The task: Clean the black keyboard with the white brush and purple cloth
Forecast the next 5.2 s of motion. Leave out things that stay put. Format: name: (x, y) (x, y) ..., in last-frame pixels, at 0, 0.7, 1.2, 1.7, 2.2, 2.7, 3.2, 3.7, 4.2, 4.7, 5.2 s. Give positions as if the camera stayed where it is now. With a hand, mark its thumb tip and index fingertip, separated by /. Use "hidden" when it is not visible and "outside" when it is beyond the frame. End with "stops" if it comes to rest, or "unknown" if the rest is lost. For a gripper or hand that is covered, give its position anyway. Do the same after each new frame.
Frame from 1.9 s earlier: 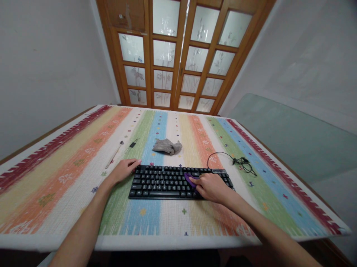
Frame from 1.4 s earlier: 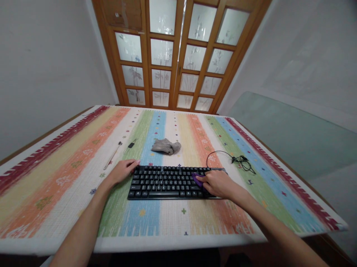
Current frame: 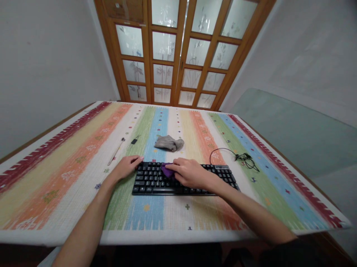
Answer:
purple cloth: (167, 171) (136, 178) (144, 179) (148, 180) (153, 179) (157, 180) (162, 181) (166, 181) (168, 182) (172, 181) (176, 182)
right hand: (176, 172)/(167, 168) (140, 183)/(140, 180) (150, 183)/(148, 181) (154, 184)/(151, 181) (159, 185)/(157, 181) (163, 185)/(161, 183) (168, 184)/(164, 182) (173, 184)/(167, 181) (175, 186)/(169, 181) (179, 186)/(174, 182) (182, 186)/(179, 184)

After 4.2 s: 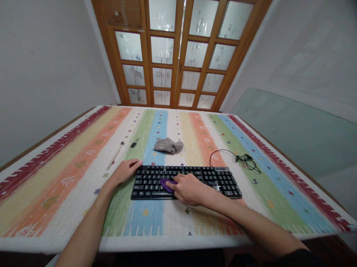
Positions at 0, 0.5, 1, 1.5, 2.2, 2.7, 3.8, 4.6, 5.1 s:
purple cloth: (167, 185) (171, 185) (175, 186) (179, 185) (184, 185) (186, 186) (193, 185) (208, 180) (150, 187)
right hand: (174, 190)/(168, 185) (178, 189)/(173, 186) (182, 189)/(179, 187) (185, 190)/(182, 187) (191, 189)/(186, 186) (193, 189)/(186, 185) (199, 188)/(196, 186) (213, 182)/(208, 181) (156, 193)/(153, 187)

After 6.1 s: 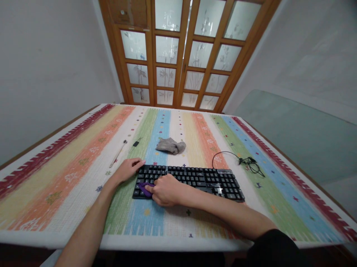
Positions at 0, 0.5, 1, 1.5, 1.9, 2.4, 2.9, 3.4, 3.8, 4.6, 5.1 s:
purple cloth: (146, 189) (150, 190) (154, 190) (159, 192) (160, 190) (165, 190) (170, 190) (175, 190) (176, 190) (181, 190) (185, 191)
right hand: (152, 195)/(149, 189) (156, 196)/(153, 189) (161, 196)/(159, 192) (168, 198)/(162, 192) (167, 195)/(163, 191) (171, 196)/(168, 191) (177, 197)/(172, 191) (182, 197)/(176, 190) (183, 195)/(178, 191) (189, 193)/(183, 191) (192, 193)/(187, 191)

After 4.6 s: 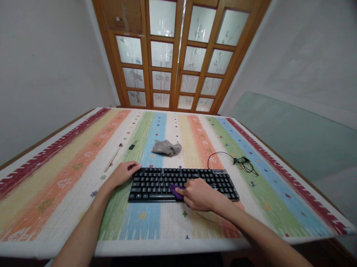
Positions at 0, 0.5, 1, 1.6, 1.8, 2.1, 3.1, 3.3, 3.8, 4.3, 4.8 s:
purple cloth: (177, 192) (181, 192) (185, 193) (190, 192) (190, 193) (191, 193) (207, 192) (206, 191) (157, 211) (129, 197) (133, 198)
right hand: (184, 195)/(179, 193) (188, 194)/(183, 193) (193, 194)/(188, 193) (199, 194)/(190, 193) (198, 194)/(190, 193) (199, 194)/(189, 192) (213, 195)/(207, 196) (212, 194)/(204, 193) (164, 222)/(157, 210) (132, 207)/(131, 198) (139, 207)/(137, 201)

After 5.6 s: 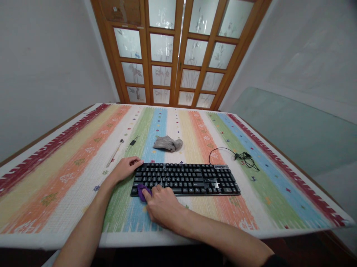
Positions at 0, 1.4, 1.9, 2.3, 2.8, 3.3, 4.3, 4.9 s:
purple cloth: (143, 193) (161, 192) (170, 193) (175, 193) (180, 192) (183, 192) (193, 193) (201, 191)
right hand: (148, 205)/(145, 194) (167, 206)/(161, 190) (175, 208)/(169, 189) (180, 204)/(174, 189) (186, 204)/(179, 189) (189, 203)/(183, 188) (200, 204)/(192, 189) (208, 203)/(199, 187)

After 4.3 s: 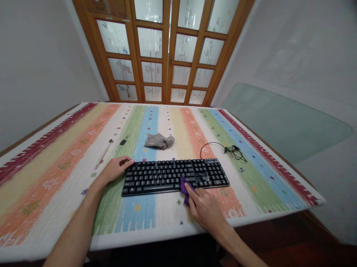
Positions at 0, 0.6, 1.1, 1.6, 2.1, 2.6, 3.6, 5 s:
purple cloth: (185, 188) (193, 186) (199, 185) (201, 186) (206, 185) (209, 186) (210, 171) (223, 170)
right hand: (192, 198)/(184, 184) (199, 196)/(191, 182) (204, 193)/(197, 180) (206, 192)/(200, 183) (209, 191)/(204, 183) (213, 195)/(208, 183) (211, 170)/(211, 173) (223, 168)/(218, 165)

